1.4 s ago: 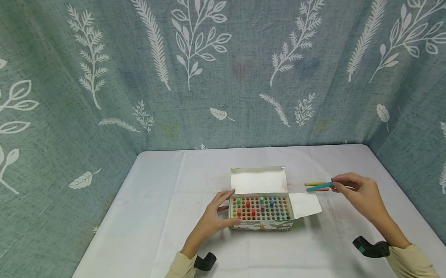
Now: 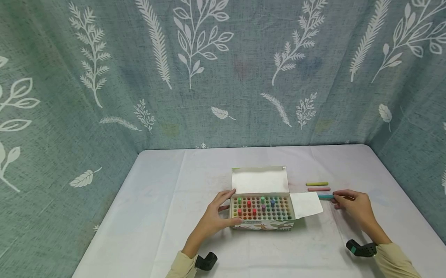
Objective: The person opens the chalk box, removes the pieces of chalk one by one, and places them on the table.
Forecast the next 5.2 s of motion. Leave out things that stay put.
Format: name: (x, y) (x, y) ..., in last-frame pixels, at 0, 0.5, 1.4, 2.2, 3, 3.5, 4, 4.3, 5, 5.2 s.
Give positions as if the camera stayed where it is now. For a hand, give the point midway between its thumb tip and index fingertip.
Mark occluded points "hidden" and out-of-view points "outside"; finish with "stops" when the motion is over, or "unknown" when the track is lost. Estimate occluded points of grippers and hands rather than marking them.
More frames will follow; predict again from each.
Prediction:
right hand: (326, 193) (323, 194) (319, 188) (296, 188) (272, 198) (263, 203) (261, 205) (261, 204) (263, 198) (264, 196)

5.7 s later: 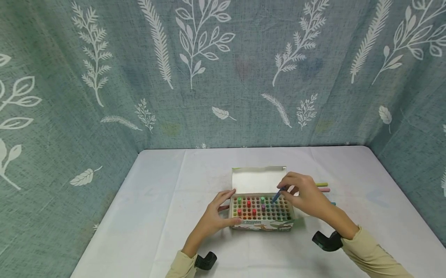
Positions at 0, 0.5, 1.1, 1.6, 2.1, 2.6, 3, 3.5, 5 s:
dark blue chalk stick: (277, 195) (283, 192) (300, 186) (314, 184) (322, 185) (329, 187) (328, 192) (327, 196) (327, 196)
right hand: (271, 192) (281, 188) (300, 183) (315, 181) (325, 181) (331, 184) (328, 188) (326, 192) (327, 187)

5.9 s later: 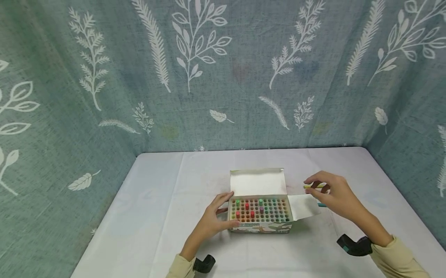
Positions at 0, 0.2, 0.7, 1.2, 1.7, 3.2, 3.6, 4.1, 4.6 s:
mint green chalk stick: (261, 202) (261, 202) (261, 202) (261, 202) (260, 204) (267, 196) (278, 192) (300, 186) (317, 190)
right hand: (296, 187) (290, 190) (276, 195) (261, 202) (249, 203) (259, 193) (274, 187) (300, 182) (319, 186)

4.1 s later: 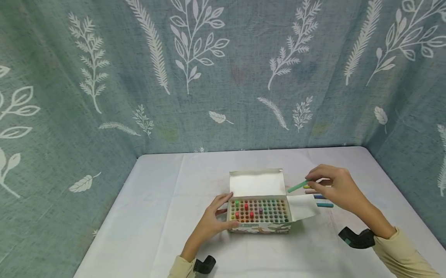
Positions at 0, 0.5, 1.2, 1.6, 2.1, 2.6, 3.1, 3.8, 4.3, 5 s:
mint green chalk stick: (298, 186) (316, 190) (328, 196) (331, 201) (333, 208) (328, 213) stops
right hand: (299, 182) (317, 186) (332, 193) (335, 198) (334, 206) (327, 210) (325, 212) (321, 201) (310, 197) (292, 201)

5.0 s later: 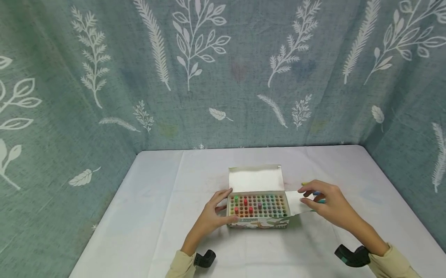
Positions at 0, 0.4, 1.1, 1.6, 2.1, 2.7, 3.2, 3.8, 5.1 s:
purple chalk stick: (259, 206) (259, 206) (259, 206) (260, 206) (260, 206) (260, 205) (264, 202) (280, 192) (303, 182)
right hand: (291, 196) (280, 198) (257, 205) (249, 207) (249, 206) (250, 202) (256, 197) (279, 188) (306, 180)

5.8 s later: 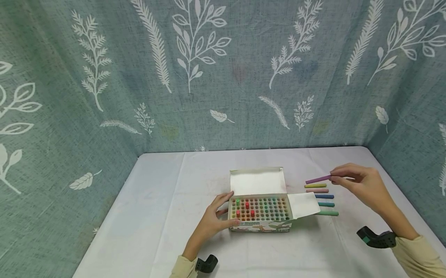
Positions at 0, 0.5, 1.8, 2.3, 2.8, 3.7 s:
purple chalk stick: (318, 179) (326, 178) (338, 180) (339, 181) (341, 183) (342, 183)
right hand: (322, 177) (329, 175) (341, 177) stops

